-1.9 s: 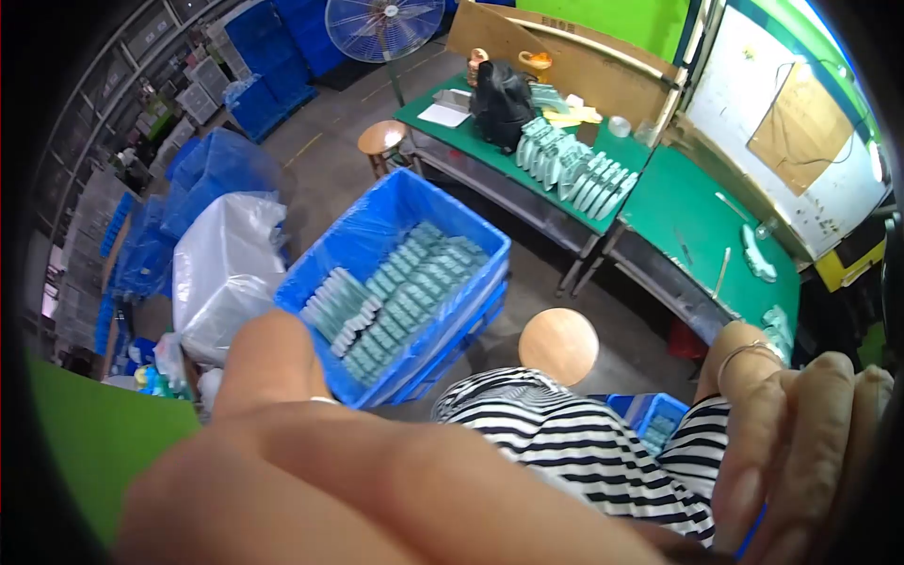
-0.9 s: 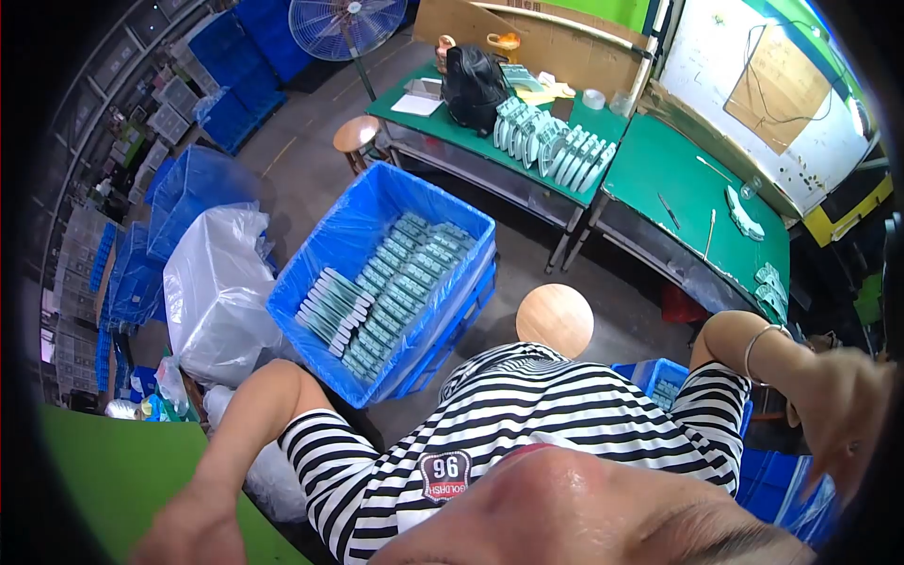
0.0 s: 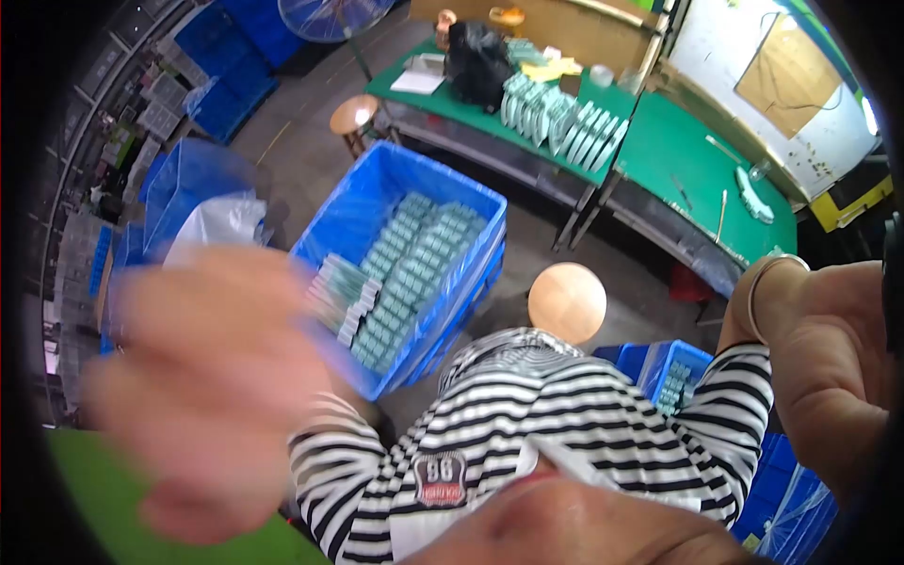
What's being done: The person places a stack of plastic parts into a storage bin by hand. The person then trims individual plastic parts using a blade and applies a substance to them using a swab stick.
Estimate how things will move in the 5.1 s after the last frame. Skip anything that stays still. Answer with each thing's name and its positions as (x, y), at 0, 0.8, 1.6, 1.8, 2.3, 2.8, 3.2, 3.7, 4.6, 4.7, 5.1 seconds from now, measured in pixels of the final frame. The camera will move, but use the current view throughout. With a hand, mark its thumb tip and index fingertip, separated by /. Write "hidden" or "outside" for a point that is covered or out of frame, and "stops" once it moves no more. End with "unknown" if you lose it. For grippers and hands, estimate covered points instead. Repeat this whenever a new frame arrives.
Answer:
left hand: (190, 536)/(445, 485) (186, 392)/(231, 319) unknown

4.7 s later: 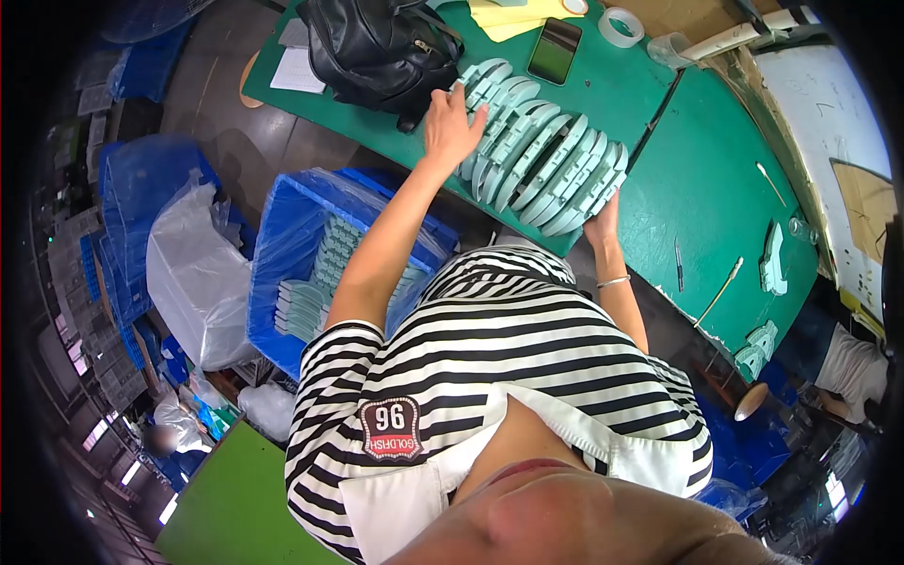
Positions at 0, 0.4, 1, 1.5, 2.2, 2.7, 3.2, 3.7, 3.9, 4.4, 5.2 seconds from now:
large stack of mint-green plastic parts: (551, 165) (555, 165) (564, 168) (565, 170) (566, 167) (563, 167) (555, 164) (583, 184) (567, 187) (423, 236) (323, 297)
left hand: (485, 113)/(461, 86) (505, 133)/(497, 116) (537, 146)/(516, 107) (540, 157)/(533, 141) (554, 166)/(540, 138) (528, 135)/(507, 123) (521, 115)/(532, 126) (534, 145)/(553, 137) (489, 153)/(533, 164) (358, 274)/(388, 244) (301, 324)/(312, 314)
right hand: (618, 182)/(594, 170) (615, 183)/(590, 172) (615, 182)/(591, 171) (615, 182)/(592, 171) (614, 181)/(588, 169) (613, 181)/(588, 170) (615, 180)/(585, 168) (648, 205)/(614, 188) (653, 198)/(616, 185) (456, 167)/(429, 190) (308, 273)/(321, 268)

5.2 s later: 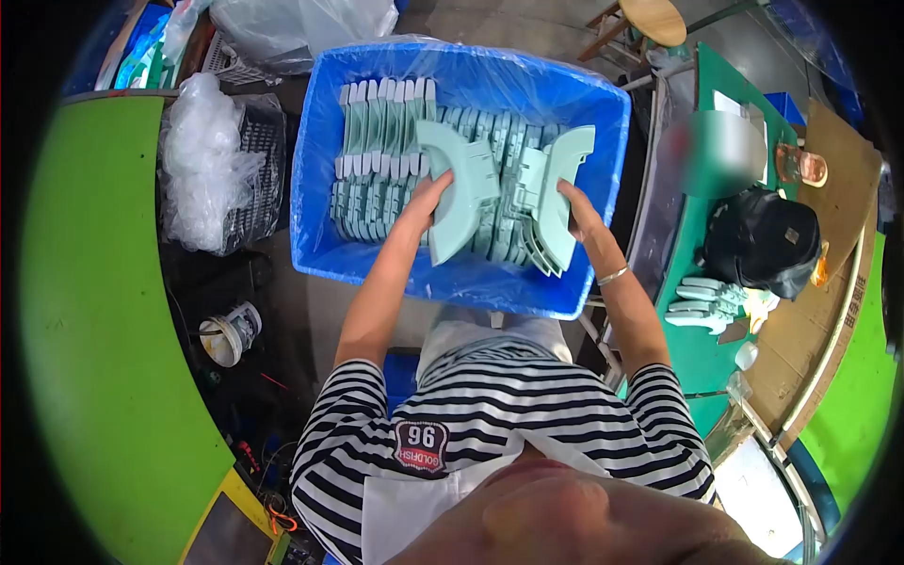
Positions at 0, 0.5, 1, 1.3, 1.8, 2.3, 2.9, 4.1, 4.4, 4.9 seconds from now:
large stack of mint-green plastic parts: (504, 191) (475, 137) (474, 137) (472, 139) (484, 132) (474, 145) stops
small stack of mint-green plastic parts: (705, 304) (705, 304) (705, 304) (705, 304) (705, 304) (705, 304) (709, 302) (529, 143) stops
left hand: (455, 169)/(458, 171) (466, 135)/(438, 123) (467, 135)/(439, 121) (468, 133)/(436, 116) (503, 156)/(477, 125) (501, 152)/(471, 124) (500, 153)/(471, 123) (505, 153)/(475, 126) (513, 147)/(492, 117) (510, 146)/(502, 124)
right hand: (556, 179)/(546, 181) (479, 136)/(514, 137) (474, 139)/(507, 137) (473, 135)/(502, 139) (479, 130)/(499, 131) (697, 358)/(689, 348) (721, 329)/(722, 307) (511, 141)/(535, 135) (516, 143)/(528, 139) (519, 144)/(529, 141)

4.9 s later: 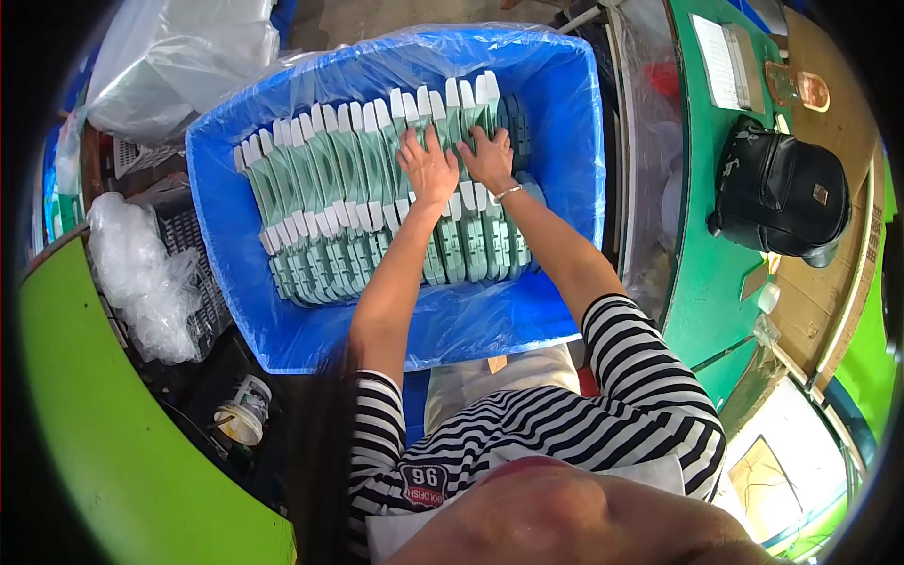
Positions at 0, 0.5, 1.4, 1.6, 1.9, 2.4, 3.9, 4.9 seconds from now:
large stack of mint-green plastic parts: (407, 153) (518, 271) stops
curved mint-green plastic part marked X: hidden hidden (681, 448) (681, 448) (681, 448) (681, 448) (682, 449) (682, 414)
curved mint-green plastic part marked X: hidden hidden (678, 461) (678, 461) (678, 461) (678, 461) (677, 457) (677, 431)
slim dark trimming blade: hidden hidden (661, 428) (661, 428) (661, 428) (661, 428) (672, 469) (666, 445)
left hand: (450, 152)/(430, 128) (456, 205)/(434, 181) (597, 371)/(598, 363) (575, 372)/(571, 364) (596, 388)/(594, 381) (592, 404)/(586, 398) (692, 436)/(694, 422) (699, 394)/(702, 370)
right hand: (460, 144)/(471, 134) (459, 156)/(478, 134) (590, 408)/(595, 400) (600, 415)/(602, 410) (597, 458)/(594, 460) (637, 461)/(639, 461) (676, 462)/(668, 461) (672, 441)/(661, 437)

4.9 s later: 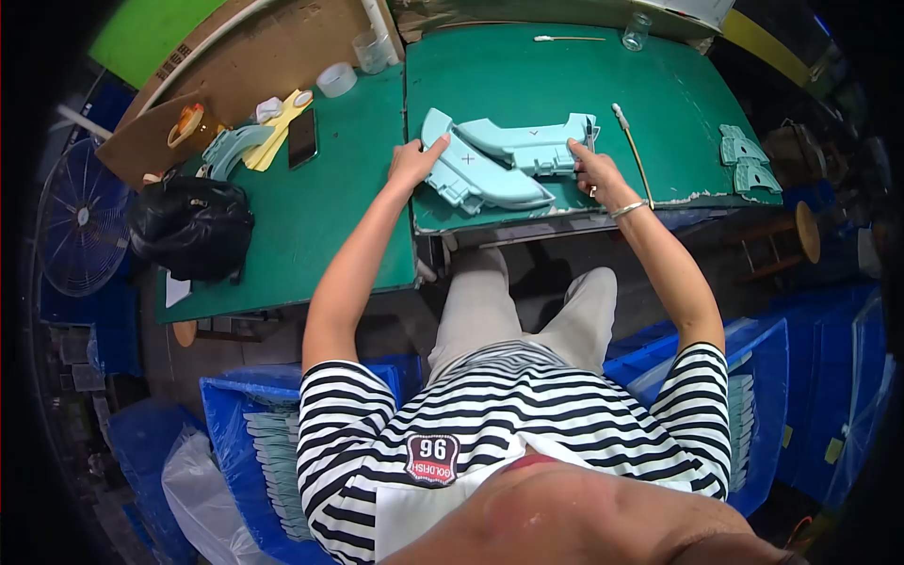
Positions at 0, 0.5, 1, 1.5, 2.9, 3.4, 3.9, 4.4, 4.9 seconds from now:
curved mint-green plastic part marked X: (470, 167) (460, 172) (492, 202) (568, 174) (533, 233) (523, 232) (515, 223) (525, 225) (533, 231)
curved mint-green plastic part marked X: (477, 194) (461, 180) stops
slim dark trimming blade: (590, 141) (595, 196) (535, 208) (624, 204) (557, 274) (580, 265) (608, 255) (561, 302) (557, 303)
left hand: (446, 138)/(421, 147) (420, 150)/(419, 149) (444, 175)/(445, 146) (530, 198)/(533, 174) (482, 202)/(508, 202) (460, 205)/(483, 196) (463, 207)/(490, 197) (477, 214)/(503, 208) (491, 220)/(504, 212)
right hand: (573, 136)/(577, 157) (579, 199)/(571, 217) (516, 222)/(519, 230) (630, 199)/(598, 200) (556, 270)/(566, 285) (565, 228)/(562, 230) (607, 253)/(585, 237) (545, 296)/(542, 279) (543, 295)/(543, 284)

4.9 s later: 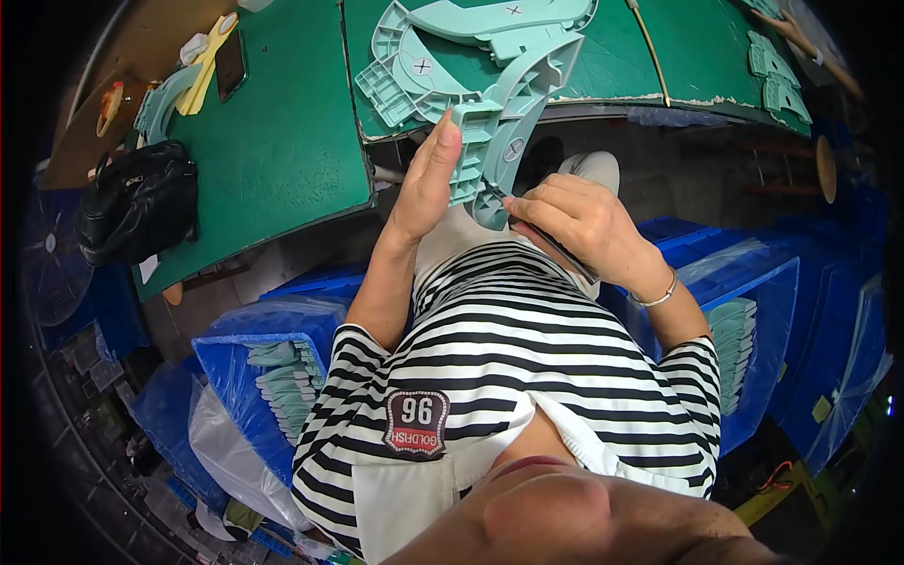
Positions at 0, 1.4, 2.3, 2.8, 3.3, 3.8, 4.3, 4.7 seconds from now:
curved mint-green plastic part marked X: (506, 140) hidden (503, 143) (504, 152) (507, 152) (507, 151) (499, 140) (488, 126)
slim dark trimming blade: (544, 234) (502, 199) (542, 251) (553, 254) (544, 247) (546, 247) (499, 193) (501, 189)
right hand: (524, 226)/(524, 212) (523, 221)/(513, 202) (512, 217)/(506, 207) (531, 235)/(537, 228) (535, 239)/(526, 221) (528, 237)/(522, 218) (520, 224)/(513, 210) (521, 209)/(518, 199)

